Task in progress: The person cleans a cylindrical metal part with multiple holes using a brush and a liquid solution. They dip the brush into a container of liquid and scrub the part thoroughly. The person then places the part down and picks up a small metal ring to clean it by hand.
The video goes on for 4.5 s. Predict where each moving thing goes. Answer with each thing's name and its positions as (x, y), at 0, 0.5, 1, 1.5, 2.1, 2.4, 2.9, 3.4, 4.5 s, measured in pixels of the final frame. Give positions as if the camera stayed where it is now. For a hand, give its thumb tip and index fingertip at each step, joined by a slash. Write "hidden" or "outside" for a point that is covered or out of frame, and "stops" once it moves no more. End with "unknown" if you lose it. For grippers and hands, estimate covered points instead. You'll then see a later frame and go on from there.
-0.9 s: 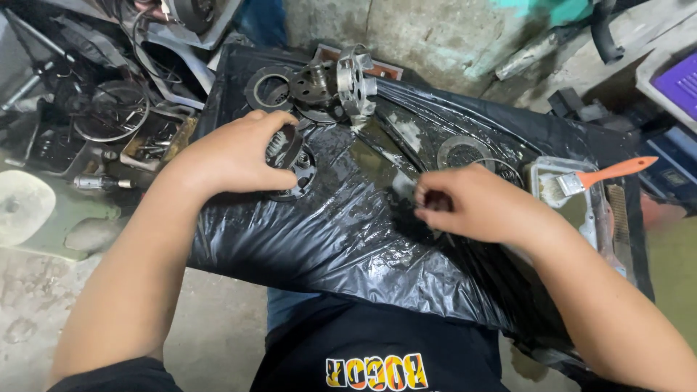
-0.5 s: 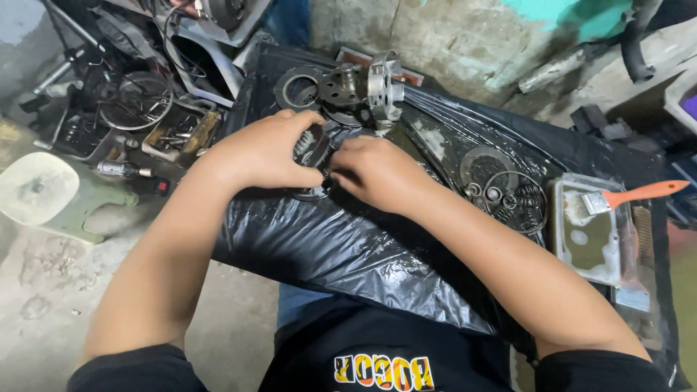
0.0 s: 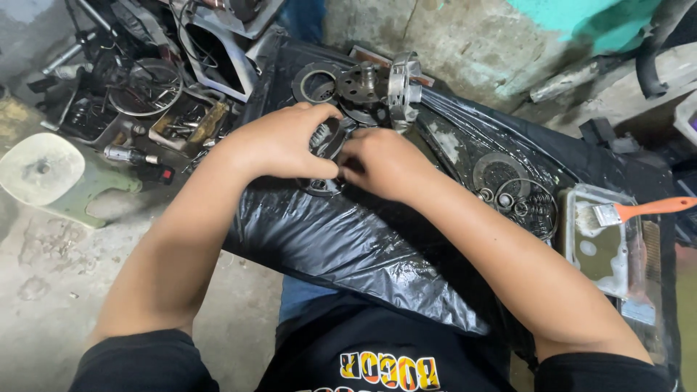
right hand: (343, 174)/(346, 166) (345, 167)/(357, 156) (343, 163)/(350, 148) (343, 160)/(350, 151) (354, 149)/(345, 142) (349, 161)/(351, 153) (348, 158)/(347, 149) (497, 211)/(490, 207) (341, 164)/(345, 153)

